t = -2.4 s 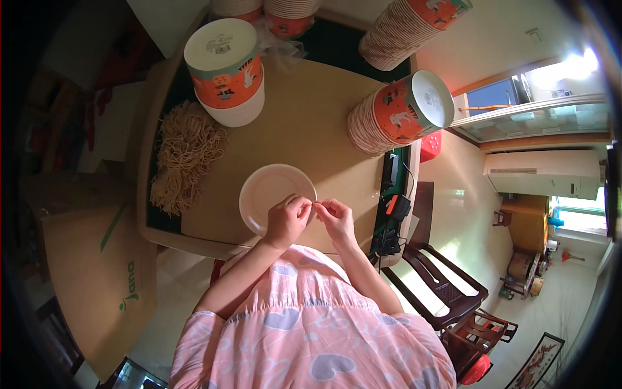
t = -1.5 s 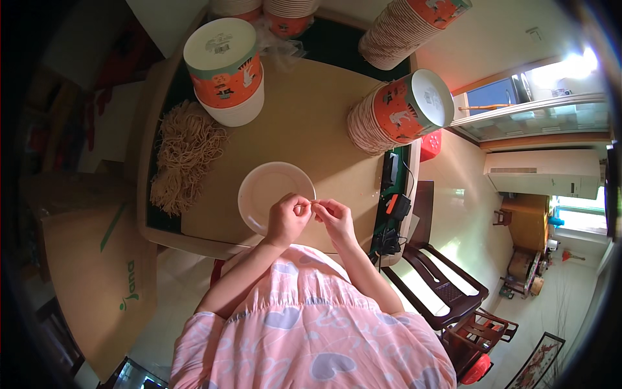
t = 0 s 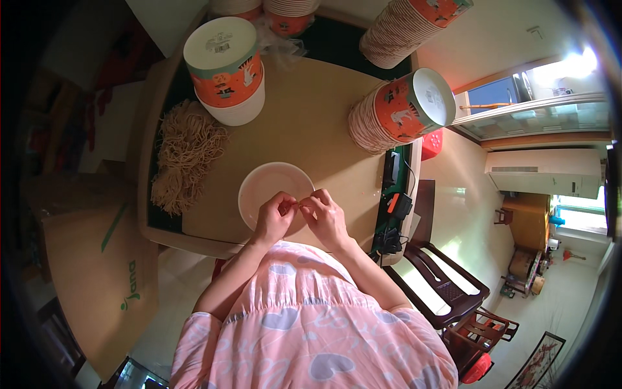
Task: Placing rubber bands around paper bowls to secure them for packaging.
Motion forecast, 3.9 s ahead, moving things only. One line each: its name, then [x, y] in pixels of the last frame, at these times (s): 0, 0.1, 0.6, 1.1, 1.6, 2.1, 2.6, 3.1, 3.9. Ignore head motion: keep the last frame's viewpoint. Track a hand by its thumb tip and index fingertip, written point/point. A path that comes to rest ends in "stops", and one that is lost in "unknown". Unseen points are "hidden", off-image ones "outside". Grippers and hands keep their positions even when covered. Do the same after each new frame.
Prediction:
orange paper bowl with white interior: [276, 197] [275, 197] [277, 197] [277, 196] [278, 197] [271, 197] [272, 201] [272, 199] [291, 182]
thin beige string: [297, 203] [297, 203] [298, 204] [298, 204] [297, 205] [306, 205] [315, 222] [319, 225] [264, 164]
left hand: [295, 205]/[293, 203] [295, 205]/[293, 201] [295, 206]/[294, 201] [293, 200]/[291, 201] [291, 200]/[287, 200] [297, 209]/[296, 209] [318, 231]/[316, 233] [323, 242]/[324, 244] [235, 185]/[245, 172]
right hand: [305, 208]/[304, 205] [304, 209]/[302, 205] [304, 209]/[302, 205] [305, 208]/[306, 206] [305, 209]/[305, 207] [311, 209]/[311, 204] [314, 219]/[314, 214] [313, 213]/[316, 210] [263, 220]/[258, 207]

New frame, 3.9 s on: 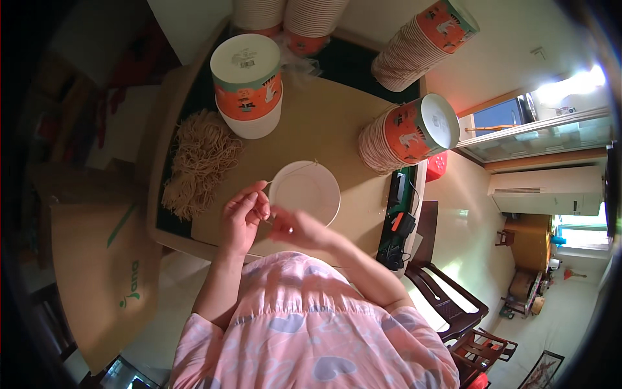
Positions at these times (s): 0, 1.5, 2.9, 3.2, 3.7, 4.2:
orange paper bowl with white interior: [304, 195] [309, 168] [291, 173] [283, 184] [287, 189] [282, 199]
thin beige string: [280, 177] [297, 190] [287, 191] [275, 202] [273, 202] [268, 214]
left hand: [251, 195]/[261, 183] [337, 217]/[342, 209] [299, 194]/[304, 181] [294, 207]/[298, 195] [299, 210]/[304, 198] [306, 213]/[311, 206]
right hand: [274, 231]/[270, 218] [346, 223]/[357, 182] [313, 196]/[313, 192] [304, 205]/[306, 202] [307, 210]/[309, 205] [316, 214]/[318, 209]

